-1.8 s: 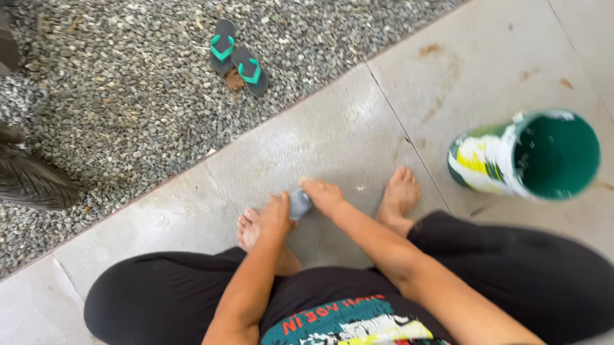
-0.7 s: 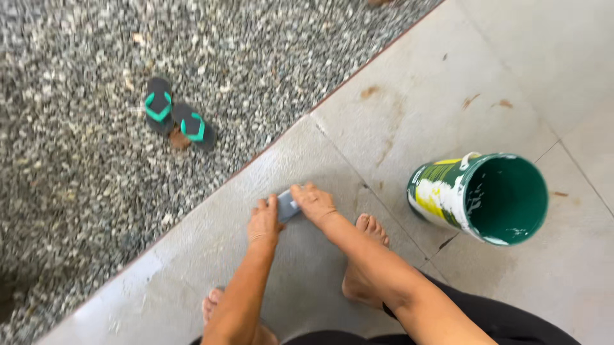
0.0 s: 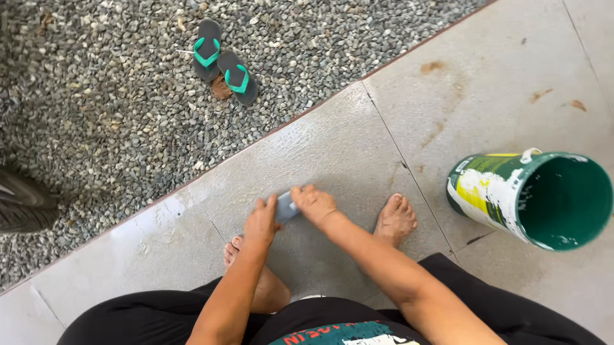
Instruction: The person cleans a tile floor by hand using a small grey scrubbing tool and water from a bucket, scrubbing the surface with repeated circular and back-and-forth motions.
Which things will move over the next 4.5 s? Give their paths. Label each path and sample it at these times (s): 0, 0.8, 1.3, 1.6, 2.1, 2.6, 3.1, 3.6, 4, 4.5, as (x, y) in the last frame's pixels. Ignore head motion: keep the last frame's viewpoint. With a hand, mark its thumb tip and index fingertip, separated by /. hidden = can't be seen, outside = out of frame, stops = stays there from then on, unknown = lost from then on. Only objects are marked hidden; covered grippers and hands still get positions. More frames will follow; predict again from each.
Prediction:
grey scrub brush: (285, 207) (286, 232) (350, 185) (270, 215) (322, 181) (265, 206) (312, 189) (300, 196) (295, 199) (378, 141)
left hand: (281, 233)/(276, 204) (279, 259)/(275, 228) (342, 212)/(336, 176) (269, 241)/(260, 214) (309, 196)/(310, 169) (266, 232)/(256, 207) (307, 217)/(301, 187) (296, 223)/(288, 195) (294, 227)/(284, 200) (368, 168)/(366, 131)
right hand: (303, 198)/(298, 192) (294, 225)/(300, 229) (365, 183)/(367, 180) (289, 205)/(287, 203) (337, 182)/(344, 179) (282, 195)/(280, 193) (330, 186)/(331, 184) (319, 198)/(315, 188) (313, 190)/(310, 190) (393, 137)/(399, 137)

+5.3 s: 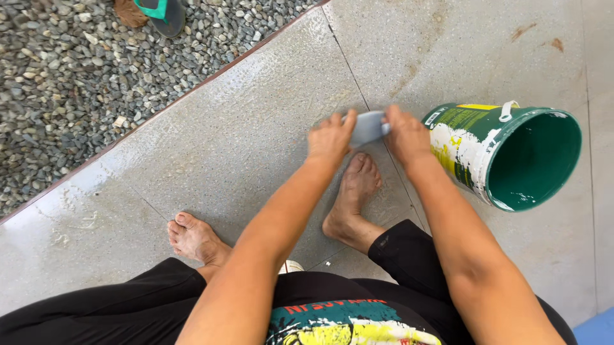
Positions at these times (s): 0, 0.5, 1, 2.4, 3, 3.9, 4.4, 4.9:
grey scrub brush: (366, 127) (266, 179) (307, 114) (284, 147) (230, 206) (172, 223) (245, 205) (181, 215)
left hand: (352, 156)/(354, 111) (262, 209)/(253, 176) (304, 151)/(289, 118) (282, 182)/(269, 141) (237, 230)/(215, 200) (188, 288)/(147, 270) (251, 233)/(239, 198) (191, 234)/(168, 210)
right hand: (384, 127)/(393, 128) (289, 167)/(286, 160) (331, 100)/(329, 101) (306, 145)/(308, 143) (246, 194)/(247, 194) (197, 225)/(213, 213) (266, 213)/(278, 203) (193, 222)/(188, 199)

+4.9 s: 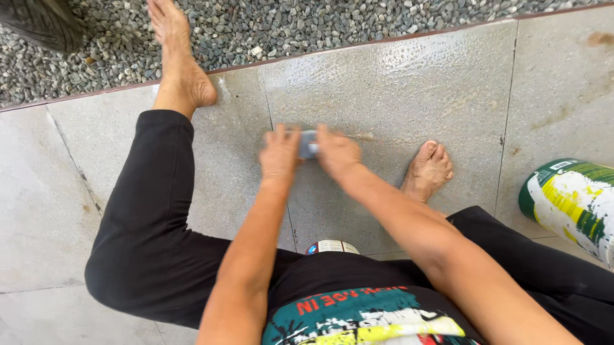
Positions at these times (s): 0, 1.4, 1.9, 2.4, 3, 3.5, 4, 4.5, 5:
grey scrub brush: (306, 145) (368, 147) (271, 180) (342, 142) (378, 120) (304, 153) (367, 123) (358, 101) (257, 87)
left hand: (301, 166)/(297, 135) (354, 146)/(362, 130) (265, 185)/(258, 171) (334, 166)/(329, 134) (369, 141)/(370, 103) (302, 173)/(295, 142) (361, 149)/(358, 113) (349, 123)/(352, 85) (259, 115)/(246, 76)
right hand: (317, 155)/(321, 133) (385, 163)/(390, 144) (277, 177)/(275, 165) (357, 154)/(355, 135) (390, 138)/(395, 114) (320, 147)/(315, 142) (382, 137)/(386, 121) (376, 124)/(380, 100) (279, 81)/(271, 73)

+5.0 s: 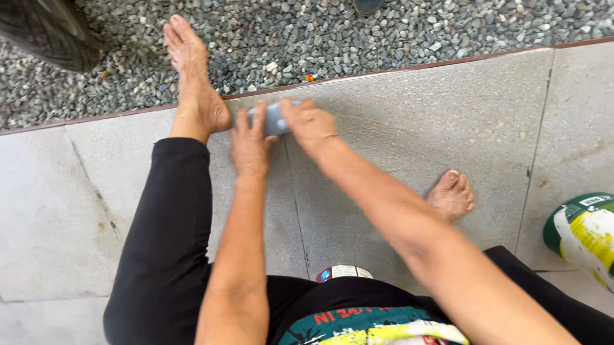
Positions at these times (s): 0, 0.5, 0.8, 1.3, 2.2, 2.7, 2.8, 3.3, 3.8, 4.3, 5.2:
grey scrub brush: (273, 119) (411, 117) (325, 94) (408, 100) (358, 144) (355, 138) (381, 136) (338, 109) (424, 102) (462, 132) (411, 162)
left hand: (275, 144)/(263, 107) (397, 141)/(407, 98) (325, 123)/(315, 81) (397, 126)/(403, 82) (351, 168)/(350, 134) (344, 160)/(346, 124) (367, 155)/(375, 119) (335, 136)/(324, 101) (413, 130)/(416, 90) (447, 153)/(460, 109) (401, 188)/(403, 150)
right hand: (297, 115)/(288, 107) (428, 139)/(433, 119) (353, 103)/(352, 90) (429, 122)/(432, 101) (382, 155)/(382, 145) (372, 155)/(375, 142) (399, 156)/(403, 143) (364, 99)/(357, 95) (446, 105)/(448, 102) (477, 138)/(485, 133) (427, 181)/(435, 166)

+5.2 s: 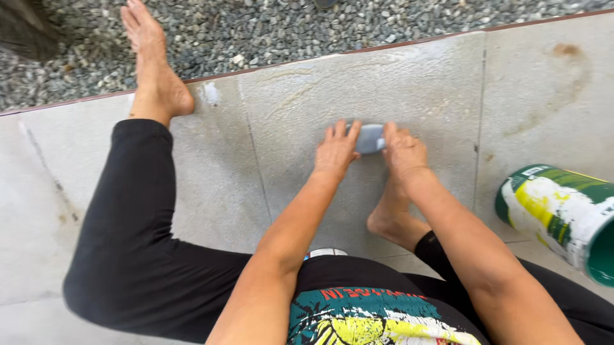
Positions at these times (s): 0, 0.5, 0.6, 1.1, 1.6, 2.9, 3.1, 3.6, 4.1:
grey scrub brush: (368, 138) (319, 157) (353, 147) (270, 162) (357, 112) (272, 113) (316, 161) (314, 193) (352, 187)
left hand: (361, 163)/(360, 125) (314, 180)/(310, 150) (345, 169)/(345, 137) (271, 185)/(265, 155) (351, 137)/(348, 98) (276, 138)/(261, 101) (317, 185)/(308, 149) (314, 232)/(301, 191) (337, 214)/(338, 177)
right hand: (385, 156)/(391, 140) (337, 174)/(340, 154) (371, 166)/(376, 152) (290, 163)/(288, 156) (375, 118)/(380, 114) (288, 105)/(291, 107) (332, 163)/(331, 159) (407, 214)/(407, 189) (362, 205)/(371, 191)

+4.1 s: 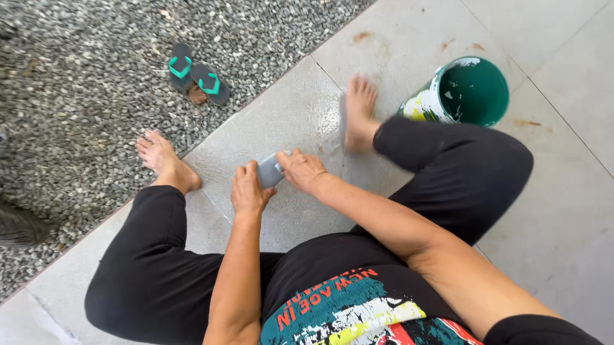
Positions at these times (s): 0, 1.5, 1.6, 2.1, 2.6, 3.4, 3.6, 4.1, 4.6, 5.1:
grey scrub brush: (270, 171) (322, 81) (318, 83) (278, 107) (253, 120) (252, 124) (265, 110) (295, 132) (346, 137) (282, 192)
left hand: (277, 198)/(258, 170) (324, 101)/(312, 70) (319, 104)/(308, 76) (286, 123)/(270, 101) (264, 137)/(243, 117) (263, 142)/(242, 123) (276, 128)/(255, 108) (298, 154)/(286, 130) (344, 156)/(337, 129) (277, 215)/(277, 189)
right hand: (283, 177)/(280, 163) (337, 83)/(339, 79) (329, 82)/(331, 78) (286, 96)/(282, 94) (263, 109)/(257, 105) (258, 110)/(255, 107) (270, 99)/(267, 95) (308, 125)/(306, 124) (363, 133)/(361, 132) (301, 187)/(295, 179)

